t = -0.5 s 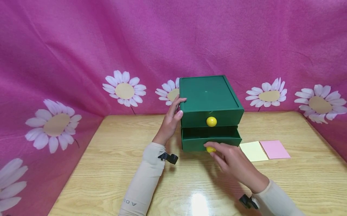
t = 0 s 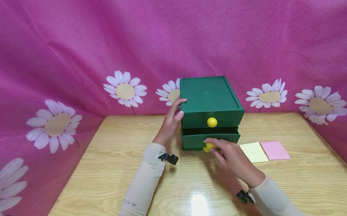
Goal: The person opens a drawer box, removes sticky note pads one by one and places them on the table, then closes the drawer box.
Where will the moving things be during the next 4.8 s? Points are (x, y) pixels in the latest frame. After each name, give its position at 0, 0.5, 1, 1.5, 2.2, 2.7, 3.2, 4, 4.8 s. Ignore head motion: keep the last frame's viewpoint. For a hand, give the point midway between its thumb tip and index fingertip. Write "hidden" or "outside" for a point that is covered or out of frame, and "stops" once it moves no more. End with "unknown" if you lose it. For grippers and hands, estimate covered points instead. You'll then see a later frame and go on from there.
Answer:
green drawer with yellow knob: (211, 142) (210, 139) (210, 137) (210, 136) (210, 135) stops
right hand: (208, 145) (207, 141) (207, 140) (206, 138) (206, 137) (206, 137) (206, 137) (206, 142) (206, 149)

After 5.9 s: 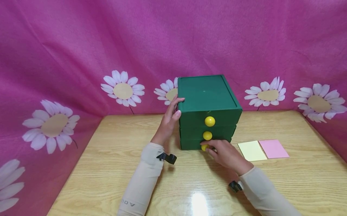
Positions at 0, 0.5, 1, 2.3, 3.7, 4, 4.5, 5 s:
green drawer with yellow knob: (205, 145) (206, 144) (206, 145) (206, 149) (207, 156) (207, 157) (207, 159) (208, 160)
right hand: (204, 147) (204, 147) (204, 148) (204, 152) (205, 158) (205, 159) (205, 162) (205, 163)

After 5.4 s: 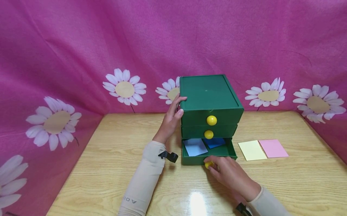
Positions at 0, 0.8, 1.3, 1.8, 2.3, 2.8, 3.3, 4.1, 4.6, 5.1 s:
green drawer with yellow knob: (209, 160) (210, 163) (210, 165) (210, 166) (210, 167) (210, 169) (211, 170) (212, 177) (213, 180) (213, 181)
light blue sticky note pad: (195, 147) (196, 149) (196, 150) (195, 151) (196, 152) (196, 153) (196, 154) (196, 161) stops
right hand: (207, 163) (207, 166) (208, 167) (208, 170) (208, 172) (208, 174) (209, 175) (209, 184) (211, 186) (211, 187)

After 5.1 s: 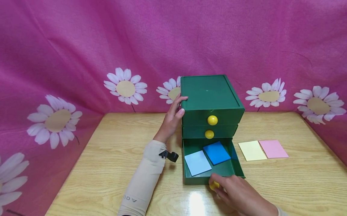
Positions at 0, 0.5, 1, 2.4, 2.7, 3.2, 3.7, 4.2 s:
right hand: (211, 187) (211, 189) (209, 184) (197, 160) (196, 159) (194, 159) stops

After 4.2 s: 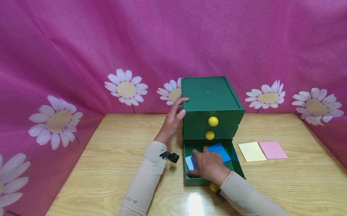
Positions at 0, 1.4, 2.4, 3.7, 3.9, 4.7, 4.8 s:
light blue sticky note pad: (197, 163) (197, 159) (201, 156) (218, 157) (224, 156) (244, 155) (246, 155)
right hand: (192, 160) (194, 157) (198, 154) (216, 155) (221, 154) (239, 153) (242, 153)

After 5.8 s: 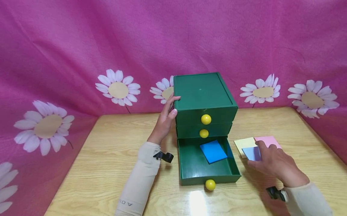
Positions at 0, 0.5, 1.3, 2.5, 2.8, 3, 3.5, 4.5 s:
light blue sticky note pad: (255, 155) (253, 157) (256, 165) (257, 168) (257, 168) (257, 169) stops
right hand: (252, 150) (251, 154) (252, 164) (253, 166) (253, 165) (253, 165) (253, 167) (248, 157)

